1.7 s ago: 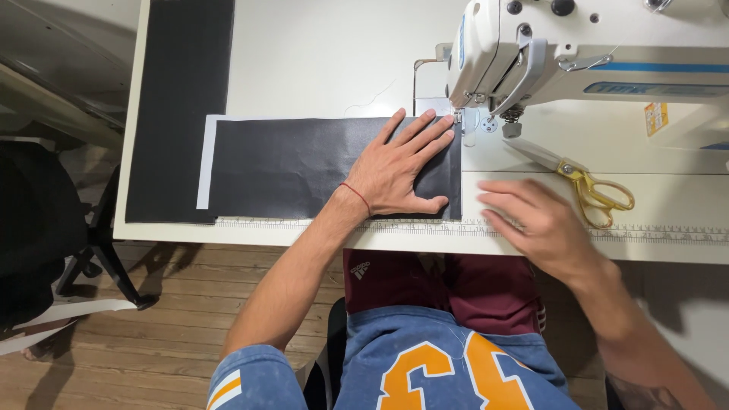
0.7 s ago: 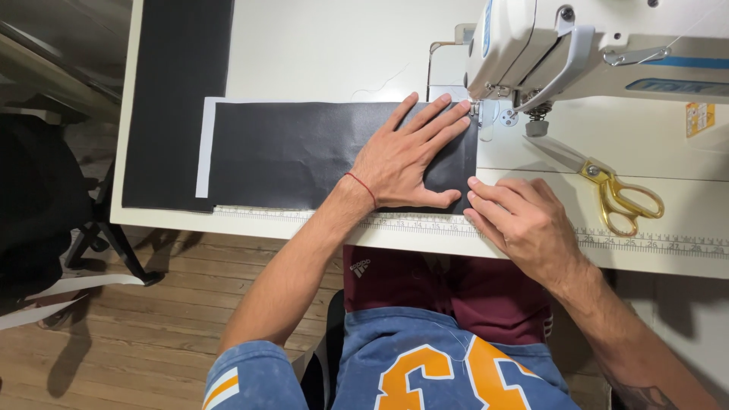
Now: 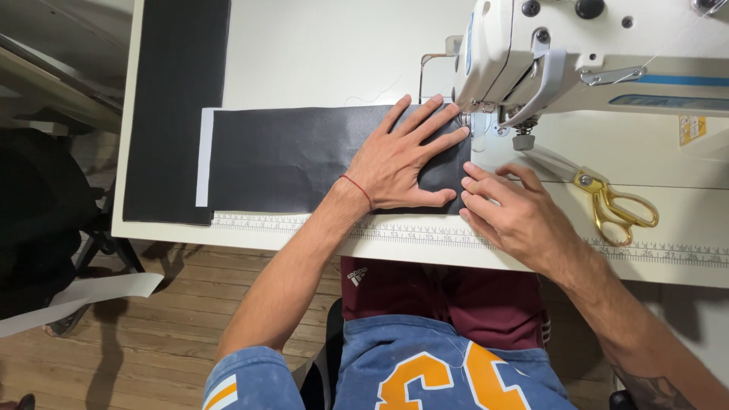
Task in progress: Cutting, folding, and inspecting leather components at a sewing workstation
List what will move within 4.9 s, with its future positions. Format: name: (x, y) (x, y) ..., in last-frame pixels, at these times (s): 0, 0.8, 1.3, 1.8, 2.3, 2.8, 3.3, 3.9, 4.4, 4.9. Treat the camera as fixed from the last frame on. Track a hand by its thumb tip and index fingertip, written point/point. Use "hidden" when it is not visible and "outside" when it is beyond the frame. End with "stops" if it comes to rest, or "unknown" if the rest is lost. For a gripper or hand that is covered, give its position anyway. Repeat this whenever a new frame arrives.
black leather panel with white lining: (336, 159) (338, 145) (339, 147) (335, 140) (336, 133) (338, 133) (335, 135) (337, 132) (338, 130) (340, 125)
left hand: (453, 198)/(471, 129) (456, 186)/(465, 132) (452, 189)/(459, 126) (453, 185)/(456, 124) (453, 177)/(451, 115) (455, 173)/(451, 113) (453, 175)/(451, 113) (401, 181)/(397, 166) (386, 201)/(381, 193) (389, 210)/(373, 193)
right hand: (464, 206)/(467, 204) (464, 195)/(472, 197) (460, 193)/(471, 194) (460, 189)/(476, 187) (468, 189)/(466, 174) (482, 205)/(473, 189) (467, 205)/(478, 197) (463, 189)/(471, 182) (465, 185)/(460, 181) (468, 193)/(462, 180)

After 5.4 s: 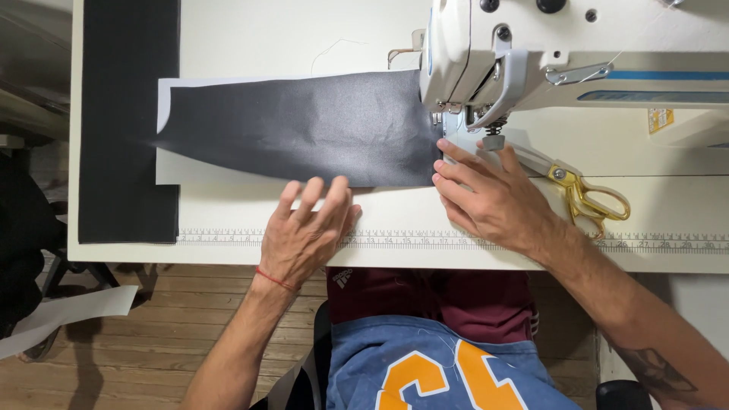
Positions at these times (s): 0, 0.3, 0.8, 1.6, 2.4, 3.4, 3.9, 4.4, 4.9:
black leather panel with white lining: (301, 130) (301, 129) (297, 128) (296, 113) (299, 119) (295, 104) (296, 94) (296, 87) (296, 83)
left hand: (361, 211)/(344, 198) (354, 203)/(340, 191) (360, 206)/(336, 192) (369, 213)/(341, 176) (426, 158)/(431, 124) (420, 147)/(426, 114) (420, 138)/(418, 114) (419, 129)/(420, 101) (419, 123)/(427, 98)
right hand: (438, 193)/(439, 183) (438, 196)/(440, 187) (436, 194)/(436, 180) (433, 189)/(438, 170) (448, 179)/(443, 168) (440, 179)/(445, 147) (440, 175)/(443, 134) (440, 167)/(444, 128) (435, 177)/(449, 129)

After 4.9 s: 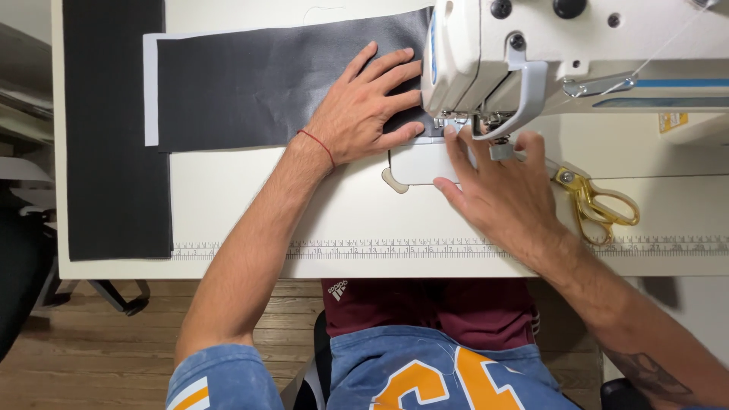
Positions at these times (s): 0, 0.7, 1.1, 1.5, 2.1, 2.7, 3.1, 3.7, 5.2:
black leather panel with white lining: (292, 85) (283, 79) (284, 81) (278, 83) (250, 102) (207, 143) (56, 186) outside (198, 399)
gold-handled scissors: (579, 186) (579, 186) (579, 186) (577, 183) (584, 208) (388, 156) (446, 187) (497, 148) (497, 148)
stack of black leather strips: (114, 128) (114, 128) (114, 128) (114, 128) (114, 128) (114, 128) (114, 128) (114, 128) (74, 157)
left hand: (422, 124)/(429, 97) (419, 111)/(422, 89) (418, 113)/(423, 89) (417, 107)/(419, 84) (390, 9)/outside (256, 77)/(237, 60) outside unknown
right hand: (440, 179)/(454, 130) (705, 200)/outside (700, 204)/outside (604, 225)/(610, 200) (601, 254)/(632, 203) (398, 193)/(363, 203) (448, 261)/(449, 222) (313, 399)/(315, 347) outside

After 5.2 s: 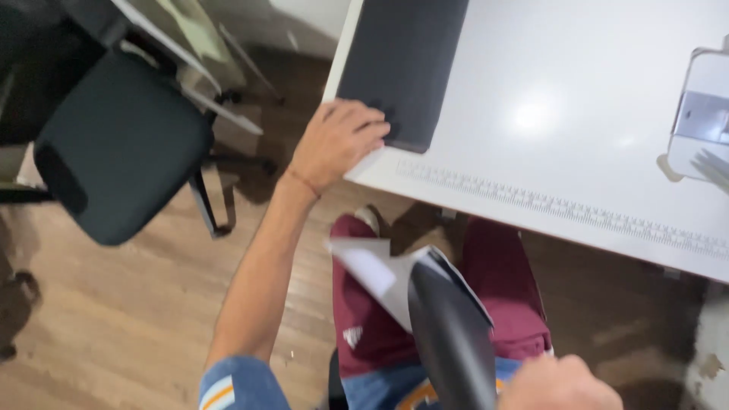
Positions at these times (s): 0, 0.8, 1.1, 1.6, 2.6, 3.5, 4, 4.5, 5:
black leather panel with white lining: (439, 313) (486, 269) (451, 233) (445, 236) (444, 237) (445, 237) (441, 235) (439, 236) (384, 245)
left hand: (381, 142)/(386, 129) (407, 249)/(416, 249) (399, 229)/(402, 203) (409, 215)/(404, 186) (410, 214)/(404, 185) (409, 214)/(403, 186) (402, 223)/(354, 175) (385, 253)/(338, 200) (309, 331)/(293, 327)
right hand: (482, 365)/(484, 358) (530, 401)/(568, 317) (467, 265)/(455, 265) (457, 264)/(443, 264) (462, 265)/(446, 271) (462, 263)/(444, 265) (470, 261)/(456, 274) (472, 262)/(465, 253) (411, 266)/(404, 247)

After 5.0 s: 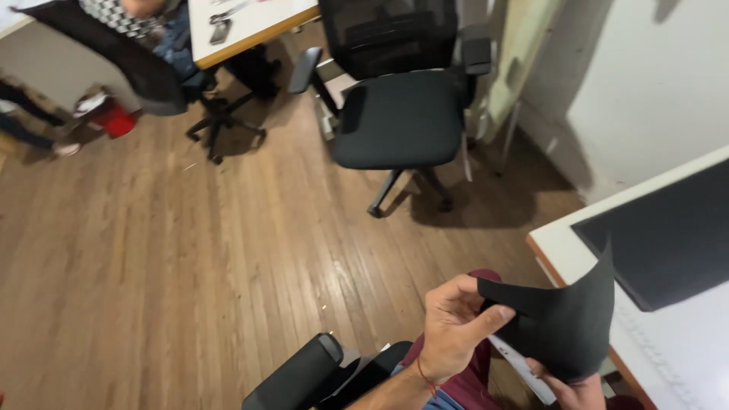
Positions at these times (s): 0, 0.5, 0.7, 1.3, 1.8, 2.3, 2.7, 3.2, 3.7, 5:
black leather panel with white lining: (555, 325) (506, 378) (477, 393) outside outside outside outside outside (354, 400) (506, 395)
left hand: (508, 310)/(500, 298) outside outside outside outside outside outside (112, 366)/(110, 340) (203, 265)/(158, 250) (519, 353)/(514, 312)
right hand: (529, 367)/(535, 349) (538, 393)/(533, 374) (534, 365)/(524, 347) (492, 405)/(476, 390) unknown

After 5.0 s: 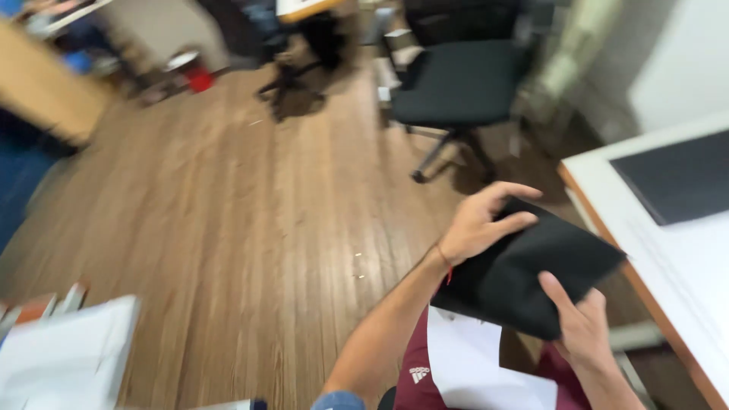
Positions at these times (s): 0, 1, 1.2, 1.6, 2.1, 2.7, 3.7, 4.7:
black leather panel with white lining: (518, 279) (611, 300) (612, 299) (613, 301) (604, 303) (605, 302) (545, 186) (501, 246)
left hand: (533, 220)/(536, 195) (598, 249)/(630, 232) (603, 246)/(639, 235) (603, 245)/(640, 233) (602, 246)/(638, 235) (603, 247)/(638, 235) (531, 79)/(534, 62) (469, 234)/(458, 216)
right hand: (547, 277)/(548, 261) (631, 319)/(600, 310) (631, 319)/(607, 311) (651, 324)/(614, 311) (636, 342)/(610, 324) (638, 341)/(614, 325) (562, 271)/(562, 278) (565, 230)/(574, 213)

